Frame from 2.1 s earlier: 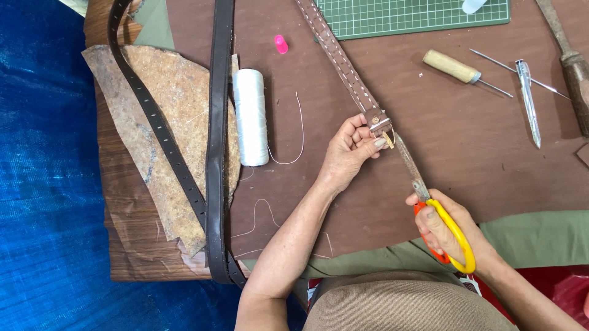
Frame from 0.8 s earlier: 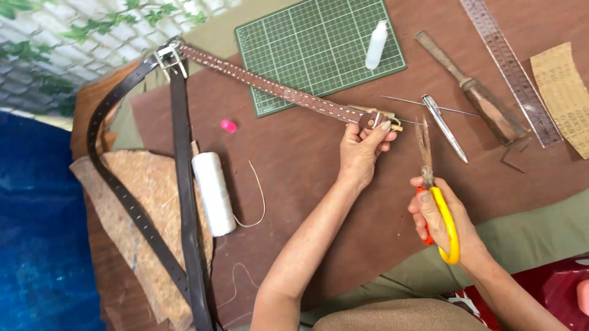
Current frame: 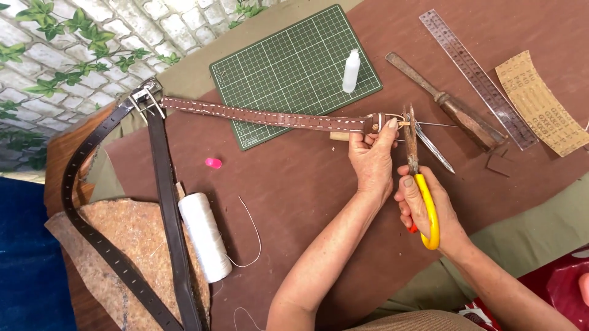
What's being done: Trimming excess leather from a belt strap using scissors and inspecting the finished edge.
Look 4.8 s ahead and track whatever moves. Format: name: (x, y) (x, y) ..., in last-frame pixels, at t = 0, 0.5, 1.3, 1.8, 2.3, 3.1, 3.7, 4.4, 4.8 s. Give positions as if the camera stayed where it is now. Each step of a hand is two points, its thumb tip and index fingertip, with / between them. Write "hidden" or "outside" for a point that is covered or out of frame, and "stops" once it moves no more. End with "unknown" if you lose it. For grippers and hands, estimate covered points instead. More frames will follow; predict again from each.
scissors with yellow and red handles: (415, 174) (414, 172) (416, 173) (416, 173) (415, 173) (418, 174) (416, 177) (432, 214) (413, 226)
brown leather strap with white stitching: (283, 120) (282, 121) (283, 121) (282, 122) (282, 122) (284, 122) (284, 123) (254, 147) (266, 178)
left hand: (394, 119)/(378, 123) (396, 120)/(379, 123) (398, 122)/(379, 122) (397, 123)/(379, 122) (398, 123)/(380, 122) (400, 124)/(382, 124) (399, 122)/(382, 121) (347, 216)/(341, 208) (313, 246)/(313, 233)
right hand: (404, 174)/(398, 173) (405, 175)/(398, 174) (409, 174)/(399, 174) (408, 174)/(399, 174) (406, 175)/(398, 174) (401, 177)/(401, 175) (397, 179)/(400, 178) (417, 218)/(413, 211) (397, 237)/(397, 226)

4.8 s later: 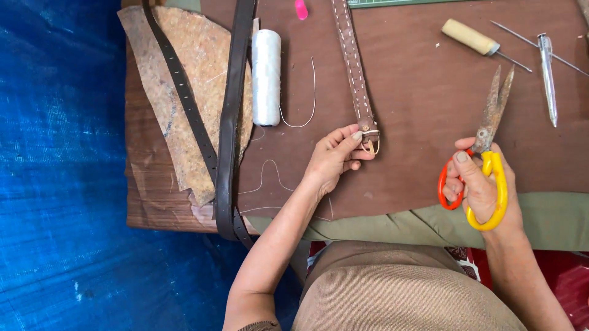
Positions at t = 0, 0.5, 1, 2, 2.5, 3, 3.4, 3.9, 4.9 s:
scissors with yellow and red handles: (481, 150) (476, 155) (475, 158) (480, 129) (434, 156) (419, 125) (389, 118) (391, 117) (396, 116)
brown leather strap with white stitching: (349, 46) (350, 52) (349, 48) (348, 47) (347, 45) (345, 52) (345, 56) stops
left hand: (361, 136)/(364, 128) (366, 142)/(361, 128) (374, 150)/(356, 121) (370, 145)/(357, 127) (371, 140)/(366, 130) (370, 152)/(366, 142) (372, 157)/(367, 148) (371, 145)/(370, 148) (371, 145)/(369, 148)
right hand: (458, 153)/(461, 146) (449, 162)/(456, 150) (446, 165)/(454, 155) (467, 155)/(479, 119) (416, 175)/(434, 144) (397, 152)/(410, 119) (381, 147)/(385, 113) (381, 148)/(384, 114) (383, 148)/(388, 113)

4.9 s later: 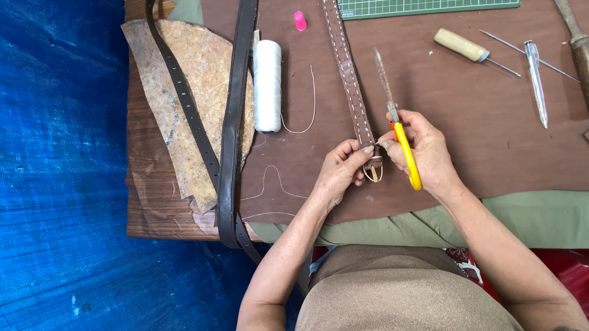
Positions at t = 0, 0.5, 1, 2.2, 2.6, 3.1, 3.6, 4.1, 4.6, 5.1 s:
scissors with yellow and red handles: (396, 120) (385, 124) (389, 121) (391, 115) (397, 116) (383, 124) (385, 120) (399, 114) (386, 119) (428, 172)
right hand: (384, 151)/(388, 117) (382, 149)/(386, 113) (383, 146)/(388, 114) (387, 141)/(390, 110) (392, 142)/(397, 108) (382, 150)/(385, 111) (384, 146)/(386, 110) (393, 142)/(398, 108) (382, 145)/(388, 109) (415, 195)/(424, 159)

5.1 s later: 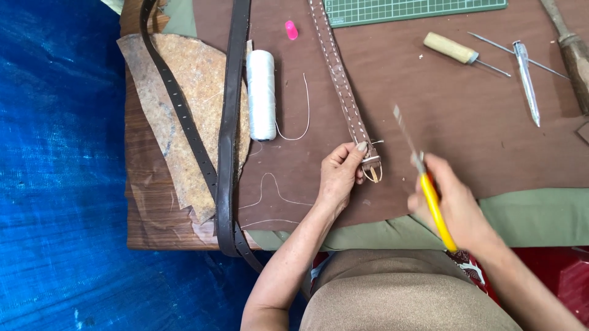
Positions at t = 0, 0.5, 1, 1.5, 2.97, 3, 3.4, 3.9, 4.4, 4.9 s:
scissors with yellow and red handles: (422, 172) (420, 198) (406, 187) (402, 182) (398, 180) (398, 180) (413, 174) (399, 181) (465, 129) (472, 124)
left hand: (364, 144)/(366, 150) (366, 140)/(366, 150) (367, 140)/(370, 142) (367, 141)/(370, 144) (364, 138)/(367, 141) (364, 138)/(367, 141) (362, 138)/(366, 140) (362, 138)/(366, 141) (372, 156)/(363, 139) (356, 142)/(357, 132)
right hand: (410, 195)/(418, 159) (403, 223)/(420, 195) (388, 206)/(408, 176) (384, 200)/(405, 171) (379, 198)/(401, 172) (380, 198)/(400, 172) (393, 196)/(414, 165) (380, 198)/(401, 169) (454, 149)/(471, 118) (400, 151)/(401, 144)

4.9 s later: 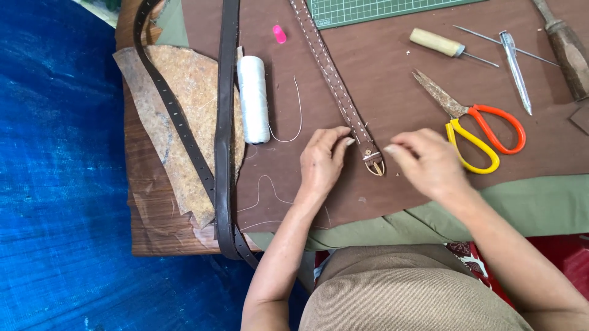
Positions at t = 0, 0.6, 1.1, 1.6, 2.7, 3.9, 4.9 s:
brown leather strap with white stitching: (328, 69) (329, 72) (328, 72) (325, 70) (330, 80) (333, 92) (324, 73)
left hand: (349, 140)/(349, 130) (357, 141)/(351, 132) (355, 139)/(350, 131) (351, 140)/(346, 134) (359, 139)/(346, 128) (352, 129)/(352, 125) (325, 78)/(329, 63)
right hand: (393, 146)/(393, 139) (375, 134)/(365, 131) (381, 134)/(372, 126) (373, 146)/(369, 130) (370, 154)/(369, 141) (374, 171)/(369, 156) (365, 157)/(356, 160)

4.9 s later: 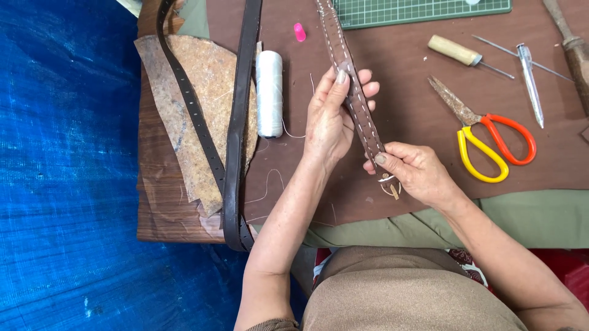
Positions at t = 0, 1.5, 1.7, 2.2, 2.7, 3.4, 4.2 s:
brown leather strap with white stitching: (344, 72) outside outside outside outside outside outside
left hand: (344, 76)/(349, 63) outside outside outside outside outside outside
right hand: (377, 156)/(368, 159) outside outside outside outside outside outside

